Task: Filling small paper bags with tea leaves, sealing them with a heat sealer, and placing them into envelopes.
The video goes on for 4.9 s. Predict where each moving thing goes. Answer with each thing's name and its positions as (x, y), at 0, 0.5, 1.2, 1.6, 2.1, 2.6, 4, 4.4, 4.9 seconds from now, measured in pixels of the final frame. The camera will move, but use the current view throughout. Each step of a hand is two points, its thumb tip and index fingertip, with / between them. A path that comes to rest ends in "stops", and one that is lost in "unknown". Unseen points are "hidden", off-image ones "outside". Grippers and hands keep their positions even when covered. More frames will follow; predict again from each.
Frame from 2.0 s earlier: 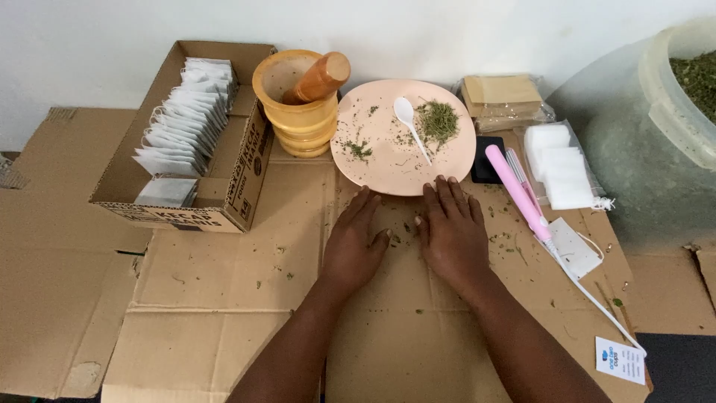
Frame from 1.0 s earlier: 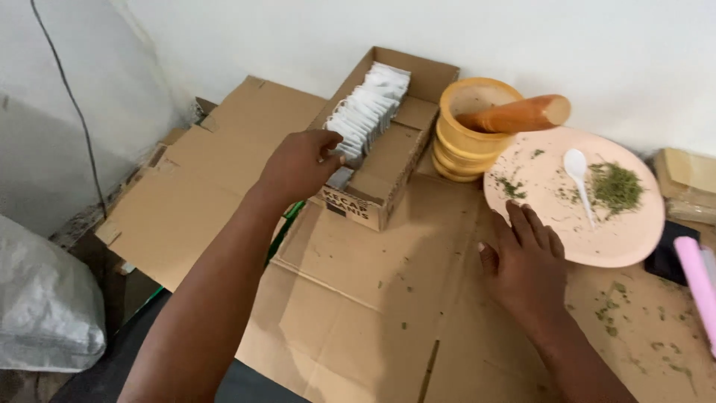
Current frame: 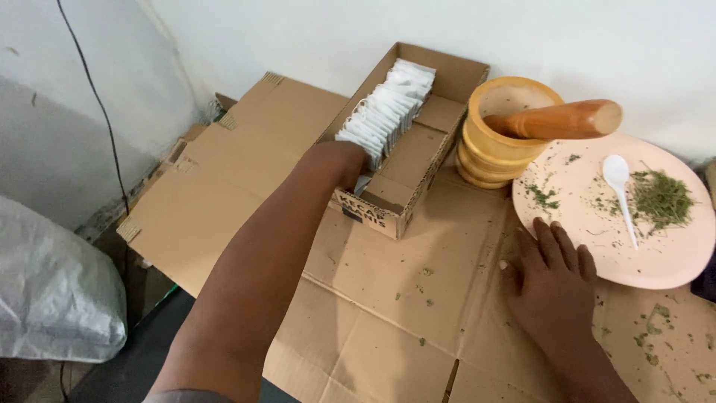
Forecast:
white filled tea bag: (375, 164) (375, 164) (375, 164) (375, 164) (375, 164) (376, 167) (384, 162) (469, 151) (627, 281)
left hand: (343, 187)/(357, 175) (345, 189)/(355, 180) (348, 167)/(360, 158) (349, 144)/(363, 134) (348, 157)/(359, 145) (357, 163)/(366, 157) (347, 136)/(354, 132) (399, 150)/(402, 144) (546, 263)/(562, 266)
right hand: (506, 265)/(522, 230) (506, 264)/(520, 229) (504, 262)/(516, 233) (506, 264)/(515, 237) (507, 264)/(516, 238) (507, 263)/(516, 237) (515, 264)/(521, 239) (530, 257)/(540, 233) (589, 261)/(599, 232)

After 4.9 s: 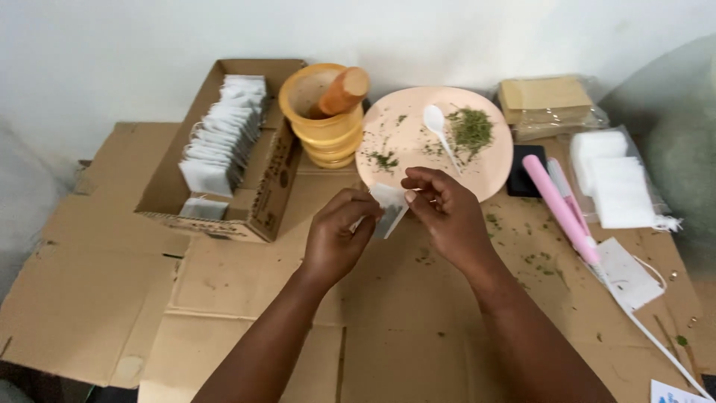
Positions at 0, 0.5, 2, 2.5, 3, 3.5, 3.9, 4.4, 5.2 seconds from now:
left hand: (373, 213)/(382, 212) (388, 210)/(379, 176) (385, 209)/(388, 183) (385, 209)/(392, 197) (373, 207)/(386, 203) (374, 208)/(388, 205) (377, 209)/(391, 206) (380, 205)/(392, 198) (382, 211)/(394, 202)
right hand: (409, 198)/(409, 170) (415, 193)/(411, 177) (404, 196)/(403, 192) (400, 202)/(398, 193) (398, 194)/(388, 183) (397, 202)/(392, 185) (397, 201)/(390, 186) (398, 204)/(395, 200) (396, 210)/(398, 206)

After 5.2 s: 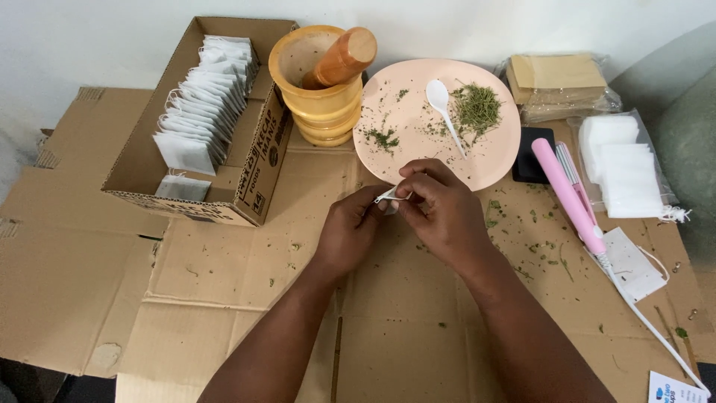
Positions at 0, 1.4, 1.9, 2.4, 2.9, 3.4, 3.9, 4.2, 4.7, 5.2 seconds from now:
white filled tea bag: (390, 200) (387, 201) (389, 203) (393, 201) (390, 199) (390, 196) (382, 220) (387, 213) (381, 209) (382, 208)
left hand: (385, 200)/(398, 190) (386, 218)/(395, 189) (390, 217)/(396, 188) (386, 206)/(394, 193) (382, 196)/(376, 172) (385, 200)/(386, 191) (385, 213)/(385, 175) (386, 209)/(387, 194) (373, 196)/(376, 195) (373, 196)/(376, 194)
right hand: (400, 199)/(403, 195) (396, 208)/(398, 199) (402, 196)/(401, 193) (415, 186)/(413, 171) (402, 194)/(398, 180) (406, 190)/(398, 179) (398, 199)/(390, 199) (409, 191)/(401, 178) (570, 174)/(573, 157) (563, 208)/(579, 200)

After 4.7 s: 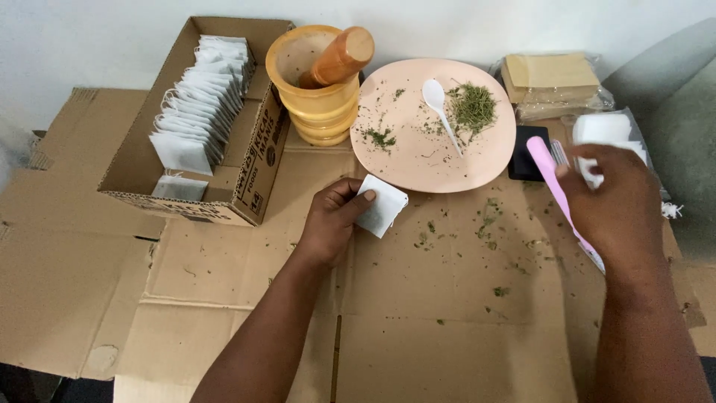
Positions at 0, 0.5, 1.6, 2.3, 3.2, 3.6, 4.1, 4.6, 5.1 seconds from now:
white filled tea bag: (380, 206) (381, 205) (404, 225) (413, 232) (417, 234) stops
pink heat sealer: (560, 190) (562, 187) (456, 229) stops
left hand: (372, 193)/(375, 193) (372, 193)/(375, 191) (403, 212)/(408, 208) (413, 215)/(416, 213) (414, 217)/(419, 214) (415, 217)/(420, 214) (415, 220)/(420, 214) (416, 220)/(421, 215) (419, 223)/(421, 201)
right hand: (566, 170)/(570, 154) (559, 204)/(576, 196) (458, 255)/(459, 209) (455, 245)/(457, 209) (459, 240)/(459, 206) stops

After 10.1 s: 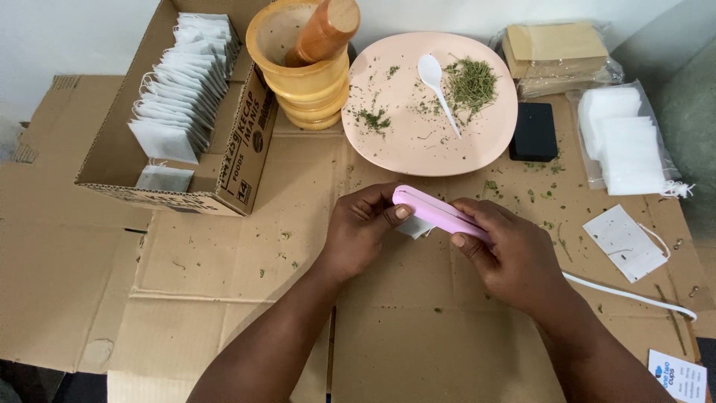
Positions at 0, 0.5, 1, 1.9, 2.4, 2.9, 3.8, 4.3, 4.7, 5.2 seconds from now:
white filled tea bag: (415, 224) (415, 224) (414, 224) (414, 225) (415, 225) (415, 224) (400, 214) (400, 208) (404, 204) (392, 193)
pink heat sealer: (449, 217) (450, 217) (449, 217) (449, 218) (449, 218) (449, 216) (566, 166) (566, 169) (569, 175) (569, 175)
left hand: (410, 206)/(414, 188) (411, 206)/(415, 188) (411, 205)/(415, 190) (411, 206)/(415, 190) (412, 206)/(415, 191) (412, 206)/(414, 186) (393, 195)/(396, 183) (392, 188)/(394, 178) (398, 184)/(382, 167) (373, 174)/(360, 157)
right hand: (456, 233)/(455, 202) (457, 233)/(455, 204) (457, 230)/(454, 200) (457, 229)/(453, 202) (456, 232)/(453, 200) (457, 231)/(455, 200) (558, 182)/(578, 161) (553, 183)/(584, 148) (429, 229)/(418, 199) (414, 211)/(403, 193)

